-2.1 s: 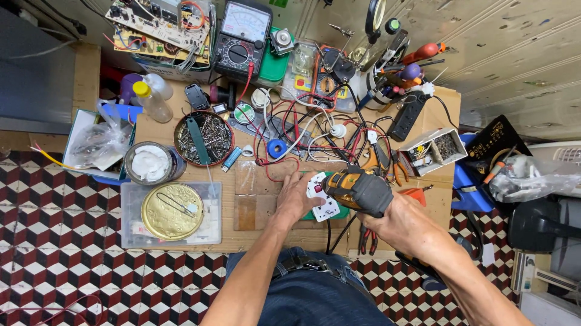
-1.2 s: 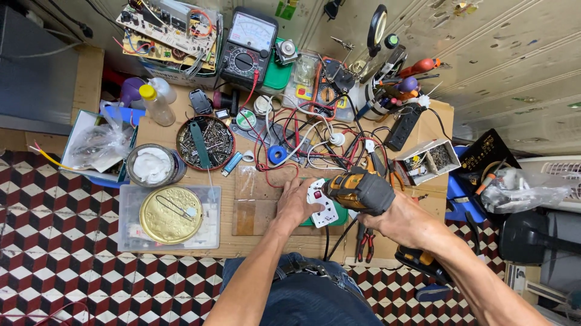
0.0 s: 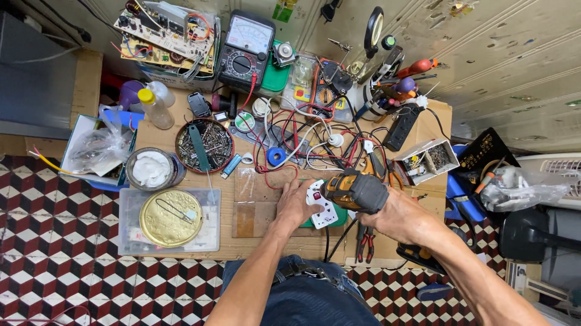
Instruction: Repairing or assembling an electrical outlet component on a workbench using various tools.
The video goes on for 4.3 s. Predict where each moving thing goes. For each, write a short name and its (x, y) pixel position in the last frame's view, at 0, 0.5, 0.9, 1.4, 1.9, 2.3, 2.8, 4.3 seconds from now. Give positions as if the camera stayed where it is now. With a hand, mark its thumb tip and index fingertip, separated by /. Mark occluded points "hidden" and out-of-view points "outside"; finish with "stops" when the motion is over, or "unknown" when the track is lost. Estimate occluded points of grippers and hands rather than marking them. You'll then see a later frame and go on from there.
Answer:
right hand: (360, 219)/(363, 201) (359, 219)/(363, 200) (360, 218)/(362, 202) (360, 219)/(363, 200) (362, 219)/(356, 193) (359, 218)/(356, 193) (359, 219)/(356, 192) (359, 222)/(353, 187)

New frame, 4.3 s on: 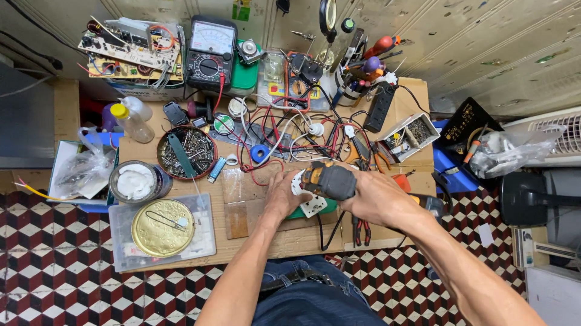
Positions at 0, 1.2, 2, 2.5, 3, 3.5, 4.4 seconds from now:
orange and black cordless drill: (338, 183) (400, 243) (401, 263) (389, 258) (387, 254) (382, 249) (370, 237)
left hand: (309, 200)/(303, 172) (313, 197)/(298, 166) (308, 203)/(324, 194) (311, 201)/(328, 194) stops
right hand: (343, 206)/(333, 173) (383, 259)/(382, 247) (382, 273)/(384, 262) (373, 271)/(374, 264) (371, 268)/(372, 266) (367, 263)/(370, 258) (358, 253)/(370, 241)

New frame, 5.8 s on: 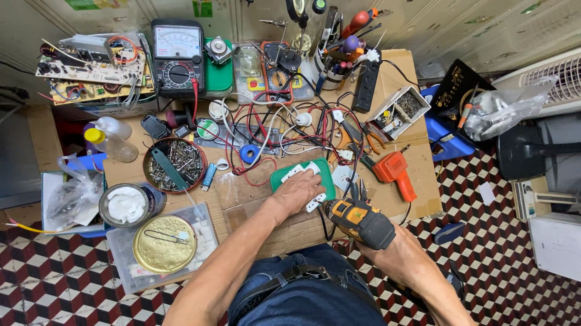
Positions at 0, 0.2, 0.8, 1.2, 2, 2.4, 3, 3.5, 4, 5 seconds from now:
right hand: (358, 244)/(363, 231) (357, 245)/(364, 232) (355, 245)/(361, 227) (356, 246)/(363, 224) (355, 243)/(362, 227) (355, 243)/(363, 229) (355, 243)/(364, 228) (355, 242)/(359, 216) (357, 243)/(363, 219) (357, 245)/(352, 200)

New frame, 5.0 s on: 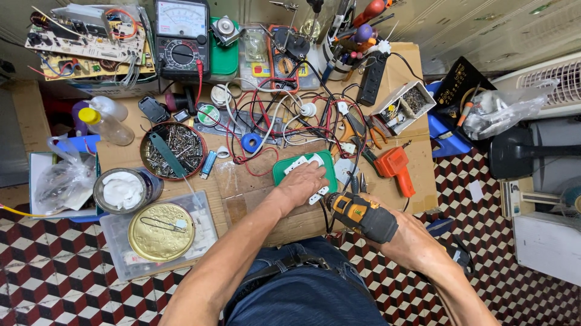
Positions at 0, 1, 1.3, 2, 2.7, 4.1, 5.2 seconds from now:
orange and black cordless drill: (367, 220) (375, 206) (353, 195) (345, 186) (336, 174) (336, 175) (335, 170)
left hand: (314, 189)/(325, 186) (298, 194)/(289, 165) (298, 188)/(277, 165) (295, 186)/(280, 163) (286, 186)/(305, 159) stops
right hand: (360, 240)/(357, 194) (362, 226)/(360, 198) (345, 213)/(341, 195) (347, 205)/(347, 189) (336, 203)/(340, 180) (321, 204)/(341, 194) (323, 200)/(330, 183)

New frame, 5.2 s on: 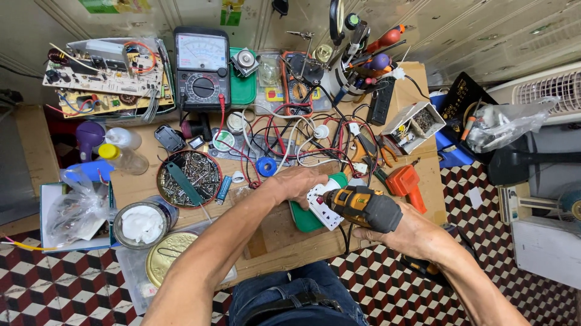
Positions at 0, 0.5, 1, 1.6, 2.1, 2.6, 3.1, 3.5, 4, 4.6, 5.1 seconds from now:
orange and black cordless drill: (369, 212) (363, 211) (413, 241) (471, 209) (436, 202) stops
white outlet box with red switch and cord: (326, 206) (320, 204) (317, 213) (316, 203) (313, 200) (324, 213) (307, 236) (300, 228) (302, 212) (309, 221) (317, 237)
purple-handled screwdriver: (378, 63) (378, 63) (378, 63) (378, 63) (378, 63) (378, 63) (378, 63) (378, 63) (372, 61) (438, 145) (369, 232)
left hand: (304, 211)/(323, 185) (302, 208)/(321, 184) (290, 220)/(326, 183) (330, 207)/(289, 197) (331, 203)/(298, 198) (334, 223)/(318, 208) (317, 234)/(307, 220) (311, 226)/(293, 217) (311, 213)/(295, 204) (317, 220)/(293, 205) (323, 236)/(301, 223)
right hand: (351, 236)/(355, 216) (350, 239)/(353, 212) (405, 260)/(403, 224) (468, 206)/(462, 195) (435, 198)/(425, 200) (429, 207)/(439, 212) (349, 251)/(335, 253) (386, 184)/(378, 175) (371, 68)/(373, 49) (447, 166)/(439, 141) (389, 244)/(377, 226)

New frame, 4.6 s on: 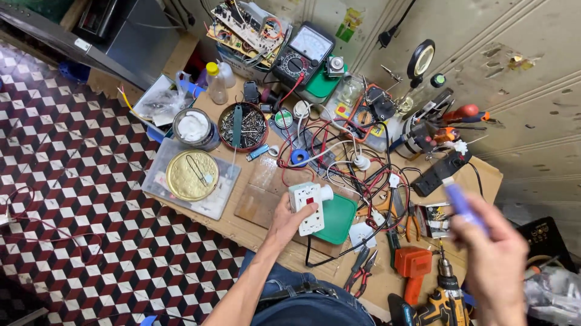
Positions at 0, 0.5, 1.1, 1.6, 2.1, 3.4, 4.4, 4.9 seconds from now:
white outlet box with red switch and cord: (307, 207) (305, 219) (302, 224) (300, 224) (298, 224) (298, 226) (305, 207) (305, 208)
purple-handled screwdriver: (458, 199) (349, 240) (348, 244) (350, 247) (350, 245) (350, 247) (348, 253) (348, 251)
left hand: (314, 208)/(304, 190) (310, 217)/(301, 202) (308, 223)/(297, 206) (310, 225)/(297, 207) (309, 227)/(296, 207) (309, 230)/(296, 209) (311, 213)/(300, 196) (310, 213)/(299, 196)
right hand: (456, 221)/(460, 196) (359, 259)/(359, 240) (358, 264)/(358, 244) (361, 267)/(361, 245) (363, 264)/(363, 249) (356, 259)/(358, 247) (356, 266)/(357, 250) (356, 264)/(357, 248)

